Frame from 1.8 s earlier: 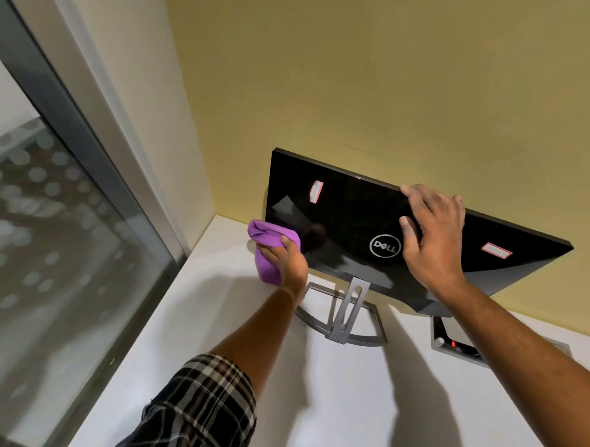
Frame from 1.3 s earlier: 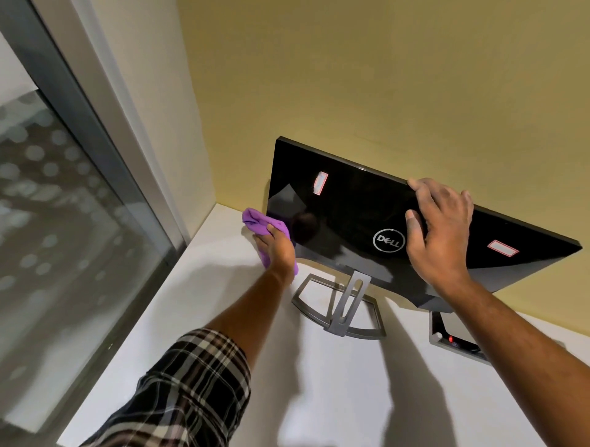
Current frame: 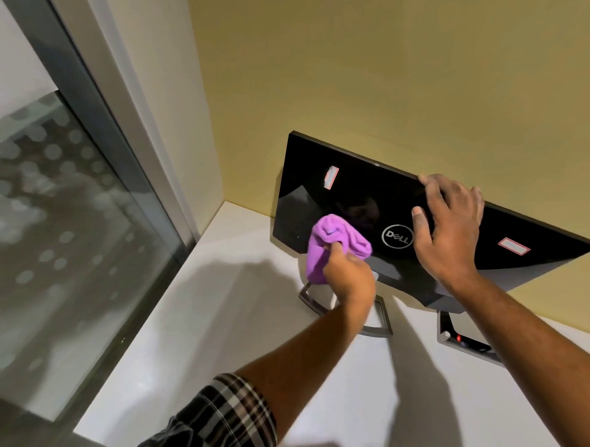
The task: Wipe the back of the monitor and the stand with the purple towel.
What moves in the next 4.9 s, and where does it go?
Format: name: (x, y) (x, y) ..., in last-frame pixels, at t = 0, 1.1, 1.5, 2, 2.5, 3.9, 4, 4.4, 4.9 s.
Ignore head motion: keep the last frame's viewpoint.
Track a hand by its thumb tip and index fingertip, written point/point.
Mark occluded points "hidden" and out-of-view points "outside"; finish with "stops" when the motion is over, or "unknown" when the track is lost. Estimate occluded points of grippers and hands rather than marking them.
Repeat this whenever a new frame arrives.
purple towel: (332, 242) (318, 241) (361, 239) (359, 244) (375, 242) (330, 169) (302, 163) (367, 178) (298, 192)
left hand: (347, 252)/(351, 251) (347, 249)/(341, 241) (385, 259)/(374, 242) (356, 259)/(360, 246) (358, 249)/(382, 247) (343, 194)/(326, 156) (320, 184)/(295, 156) (376, 213)/(374, 176) (317, 213)/(297, 192)

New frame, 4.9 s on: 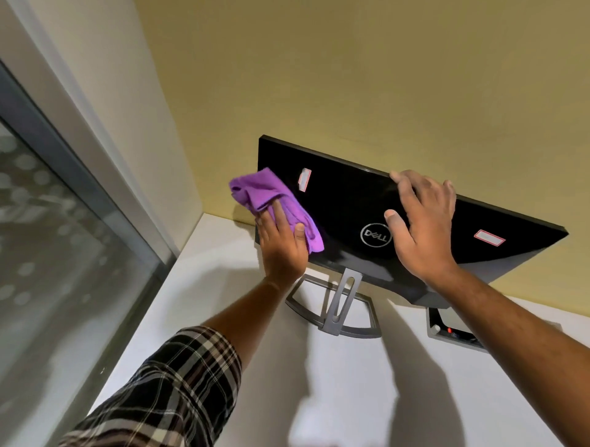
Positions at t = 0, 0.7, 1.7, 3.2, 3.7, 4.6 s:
purple towel: (275, 205) hidden (328, 281) (282, 348) (310, 420) outside
right hand: (394, 209)/(395, 178) (392, 213)/(398, 179) (392, 222)/(399, 181) (365, 326)/(372, 276) (379, 415)/(396, 380) outside

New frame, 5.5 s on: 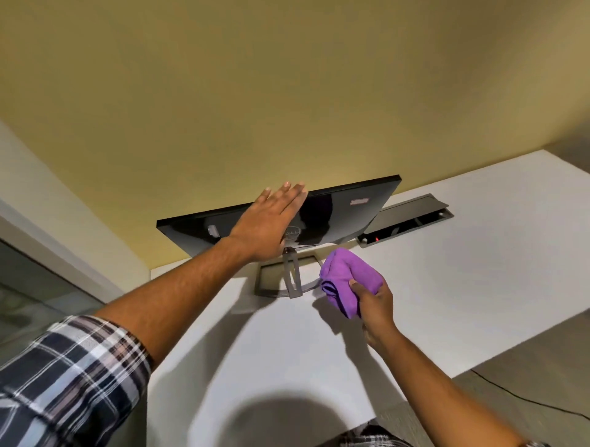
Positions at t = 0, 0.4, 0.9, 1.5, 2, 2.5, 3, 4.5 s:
purple towel: (348, 280) (358, 233) (323, 183) (321, 189) (330, 222) (301, 239) (306, 234) (294, 237)
left hand: (282, 233)/(302, 187) (275, 213)/(300, 165) (261, 182)/(290, 155) (276, 158)/(287, 150) (278, 158)/(286, 141) (281, 163)/(290, 143) (279, 163)/(288, 143) (276, 161)/(286, 138)
right hand: (349, 280)/(362, 269) (361, 243)/(376, 226) (313, 213)/(322, 173) (319, 213)/(326, 182) (325, 229)/(331, 216) (298, 243)/(302, 236) (310, 231)/(314, 227) (290, 240)/(302, 229)

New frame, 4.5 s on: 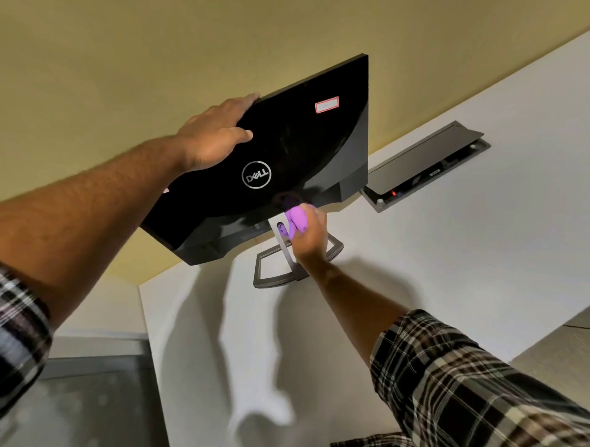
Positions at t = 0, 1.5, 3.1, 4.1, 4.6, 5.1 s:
purple towel: (296, 220) (335, 202) (218, 270) (273, 228) (298, 257) (275, 235)
left hand: (246, 132)/(253, 92) (248, 135)/(253, 95) (202, 154)/(204, 115) (204, 151)/(203, 113) (204, 151)/(205, 117) (205, 154)/(204, 119)
right hand: (291, 226)/(304, 207) (314, 214)/(315, 191) (218, 268)/(213, 275) (278, 250)/(270, 227) (303, 280)/(287, 266) (288, 246)/(271, 215)

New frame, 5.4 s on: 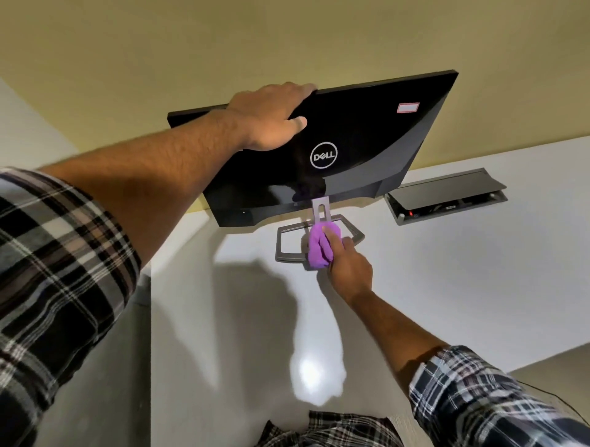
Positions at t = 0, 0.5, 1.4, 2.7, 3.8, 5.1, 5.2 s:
purple towel: (323, 243) (332, 211) (334, 266) (341, 254) (310, 257) (276, 254) (275, 253)
right hand: (330, 252)/(327, 238) (335, 229)/(340, 204) (346, 264)/(338, 262) (338, 272)/(340, 250) (311, 262)/(320, 251) (275, 263)/(276, 255) (272, 261)/(275, 252)

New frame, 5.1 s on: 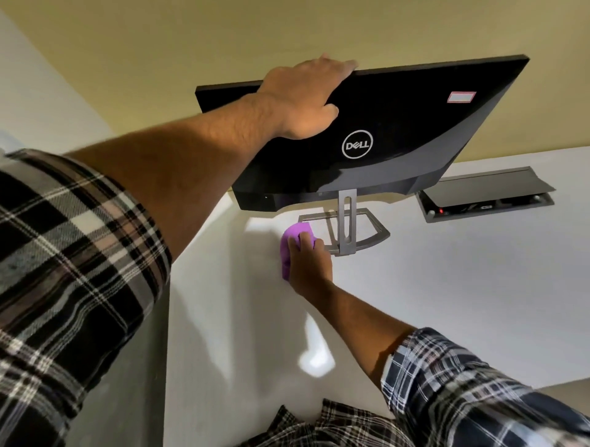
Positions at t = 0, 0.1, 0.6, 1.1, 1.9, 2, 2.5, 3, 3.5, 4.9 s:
purple towel: (296, 243) (294, 242) (288, 226) (293, 269) (355, 218) (342, 218) (312, 224) (360, 216) (382, 223) (338, 265)
left hand: (330, 103)/(351, 54) (329, 104)/(349, 54) (326, 103)/(347, 54) (325, 99)/(345, 51) (329, 100)/(346, 49) (327, 102)/(344, 51) (326, 103)/(343, 52) (324, 103)/(345, 50) (326, 105)/(349, 50) (331, 124)/(352, 68)
right hand: (294, 253)/(295, 245) (290, 250)/(295, 241) (292, 237)/(304, 214) (291, 252)/(297, 247) (362, 222)/(354, 208) (353, 222)/(345, 211) (328, 222)/(326, 221) (366, 233)/(362, 215) (396, 225)/(391, 211) (340, 254)/(345, 259)

